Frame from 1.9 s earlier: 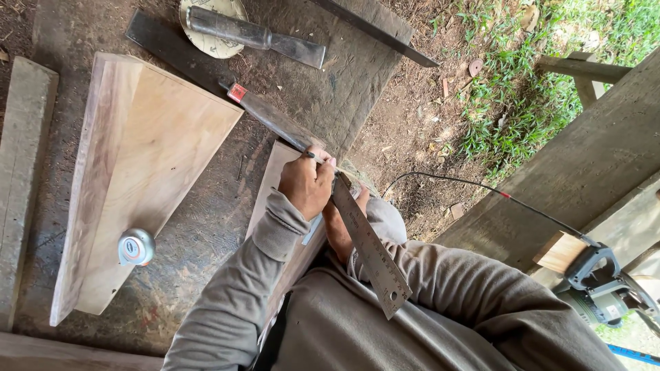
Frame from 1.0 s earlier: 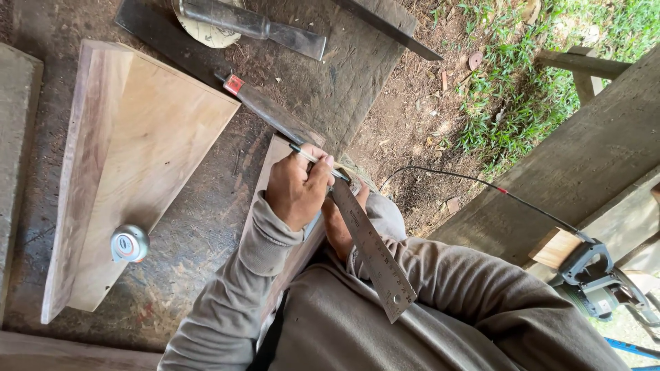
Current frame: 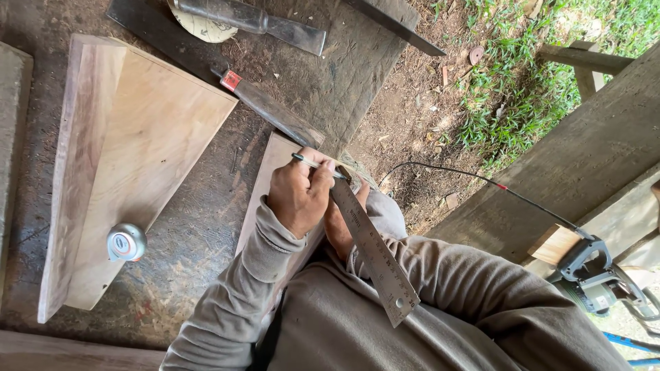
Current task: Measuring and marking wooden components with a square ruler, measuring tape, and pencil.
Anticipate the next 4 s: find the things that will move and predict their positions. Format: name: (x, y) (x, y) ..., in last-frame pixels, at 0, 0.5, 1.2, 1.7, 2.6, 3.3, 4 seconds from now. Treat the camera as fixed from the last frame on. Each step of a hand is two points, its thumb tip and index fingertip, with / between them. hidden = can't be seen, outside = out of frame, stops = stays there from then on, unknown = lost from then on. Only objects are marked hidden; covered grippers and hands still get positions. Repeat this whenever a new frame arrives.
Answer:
metal try square: (361, 230) (359, 230) (362, 237) outside outside outside outside
white marking pen: (316, 165) (317, 169) (338, 225) outside outside outside outside
tapered L-shaped wooden piece: (260, 201) (260, 201) (260, 201) (260, 201) (260, 201) (283, 228) (297, 223)
left hand: (327, 161)/(326, 163) (330, 165)/(329, 167) (359, 242)/(361, 215) outside outside outside outside
right hand: (327, 190)/(333, 176) (329, 190)/(347, 173) (342, 195)/(327, 185) (391, 191)/(394, 177) (344, 221)/(340, 207) (292, 235)/(297, 235) (313, 226)/(314, 217)

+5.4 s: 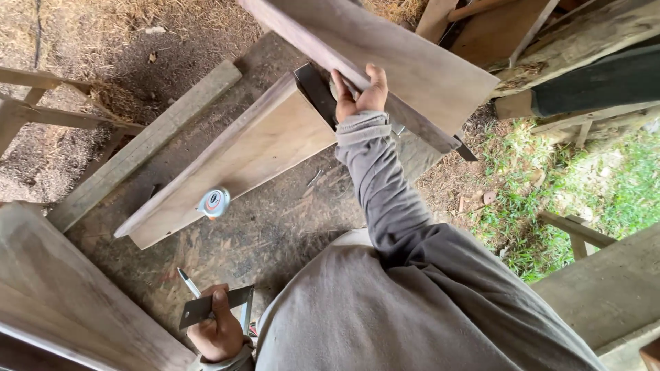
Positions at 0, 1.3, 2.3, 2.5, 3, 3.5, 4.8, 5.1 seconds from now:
metal try square: (225, 302) outside outside outside outside stops
white marking pen: (192, 286) (170, 324) (155, 351) (178, 338) (236, 305) (209, 272) (127, 290) (116, 296)
round tape measure: (213, 202) (213, 202) (225, 189) (249, 215) (303, 266) (321, 222) (361, 160) (362, 158)
tapered L-shaped wooden piece: (387, 67) (372, 73) stops
tapered L-shaped wooden piece: (242, 155) (242, 155) (230, 196) (247, 223) (265, 227) stops
left hand: (218, 290)/(222, 287) (198, 324)/(205, 318) (168, 353)/(180, 342) (168, 320)/(179, 317) (253, 291)/(239, 284) (251, 279)/(240, 276) (172, 275)/(160, 280) (162, 280)/(150, 282)
right hand: (374, 63)/(363, 66) (249, 216)/(226, 182) (230, 189)/(215, 176) (251, 214)/(239, 200) (293, 281)/(283, 239) (317, 237)/(317, 213) (360, 163)/(366, 160) (359, 163)/(364, 160)

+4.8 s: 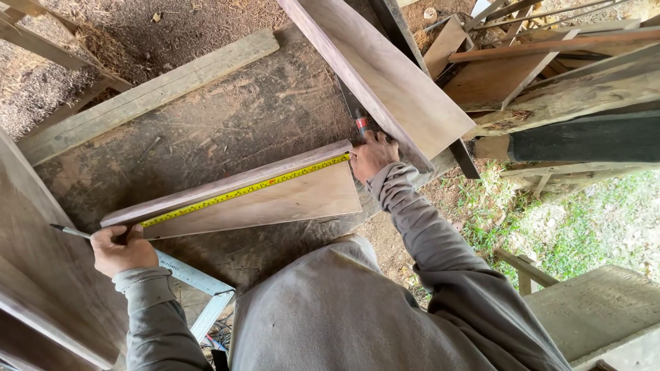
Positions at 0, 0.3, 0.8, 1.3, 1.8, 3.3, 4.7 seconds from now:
metal try square: (188, 275) (188, 275) (188, 275) (188, 275) (188, 275) (188, 275) (270, 331)
white marking pen: (80, 234) (64, 239) (67, 237) (56, 251) (84, 277) (97, 238) hidden
left hand: (133, 230)/(121, 231) (120, 234)/(107, 232) (125, 231)/(110, 232) (119, 233)/(99, 236) (77, 281)/(77, 264) (89, 233)/(98, 228) (194, 316)/(178, 323)
right hand: (352, 158)/(358, 157) (351, 158)/(356, 157) (354, 158)/(357, 156) (347, 158)/(354, 157) (350, 156)/(355, 146) (359, 162)/(359, 158) (262, 285)/(265, 274)

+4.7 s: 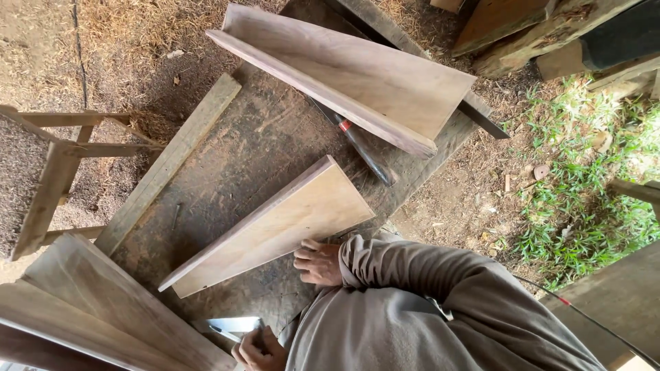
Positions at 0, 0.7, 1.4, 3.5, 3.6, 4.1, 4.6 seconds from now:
metal try square: (235, 327) (217, 305) (310, 172) (321, 169) stops
white marking pen: hidden hidden (296, 144) (353, 189) (351, 183) (364, 191) (371, 191)
tapered L-shaped wooden piece: (278, 224) (278, 224) (297, 215) (286, 224) stops
left hand: (266, 323)/(256, 330) (280, 286)/(264, 286) (319, 170)/(314, 168) (363, 202)/(369, 206) (364, 192)/(369, 198) (361, 176)/(365, 179) (361, 174)/(369, 177)
right hand: (312, 285)/(312, 274) (286, 261)/(281, 260) (313, 229)/(321, 189) (341, 214)/(329, 180) (314, 218)/(317, 182) (307, 218)/(313, 180) (304, 225)/(309, 185)

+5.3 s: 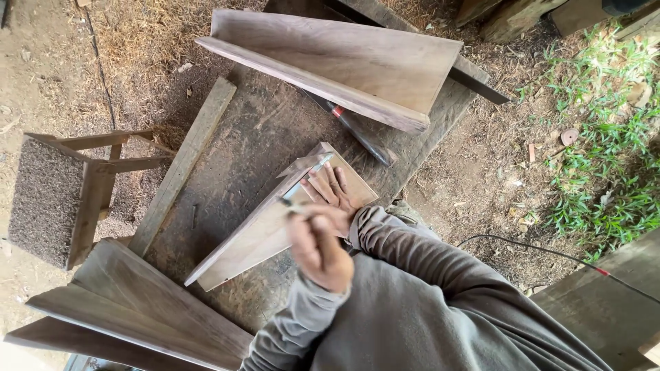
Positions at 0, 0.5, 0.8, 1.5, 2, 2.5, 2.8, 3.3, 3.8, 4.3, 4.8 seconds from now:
metal try square: (307, 167) (279, 193) (252, 220) (236, 233) (225, 236) (221, 249) (223, 249) (236, 241) (241, 248) stops
white marking pen: (297, 207) (230, 244) (192, 264) (264, 328) (278, 336) (259, 319) (257, 323) (267, 309) (262, 291) stops
left hand: (316, 213)/(324, 209) (263, 210)/(262, 209) (233, 242)/(230, 248) (270, 327)/(261, 325) (285, 345)/(281, 341) (271, 324)/(260, 323) (266, 328)/(257, 325) (276, 315)/(269, 311) (272, 296)/(264, 294) stops
right hand: (307, 215)/(304, 178) (304, 237)/(309, 198) (293, 238)/(296, 205) (279, 247)/(274, 242) (263, 246)/(255, 244) (258, 257)/(247, 260) (259, 256)/(251, 259) (265, 266)/(247, 256) (261, 270)/(240, 262) (264, 267)/(237, 260) (265, 268)/(232, 261)

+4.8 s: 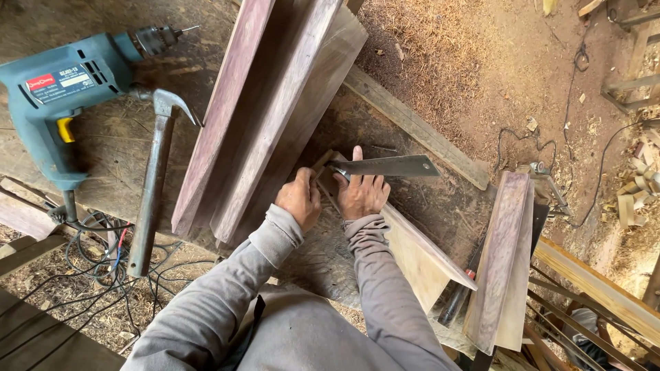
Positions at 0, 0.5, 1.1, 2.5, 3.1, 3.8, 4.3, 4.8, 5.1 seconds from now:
metal try square: (375, 167) (373, 165) (316, 225) (331, 205) (328, 206) (326, 204) (333, 196) (321, 211) (325, 207)
white marking pen: (318, 175) (319, 175) (311, 201) (306, 220) (304, 222) (299, 220) (311, 200) (326, 177) (300, 211)
left hand: (314, 186)/(312, 175) (313, 184)/(314, 176) (309, 218)/(311, 217) (304, 228)/(287, 236) (302, 231)/(288, 235) (298, 229)/(286, 225) (329, 192)/(331, 187) (309, 199)/(318, 190) (302, 247)/(302, 228)
right hand: (334, 174)/(358, 148) (333, 172)/(358, 148) (347, 186)/(347, 163) (367, 213)/(376, 203) (368, 211)/(375, 204) (364, 210)/(373, 206) (362, 209)/(372, 206) (364, 211)/(373, 210) (360, 215)/(371, 211)

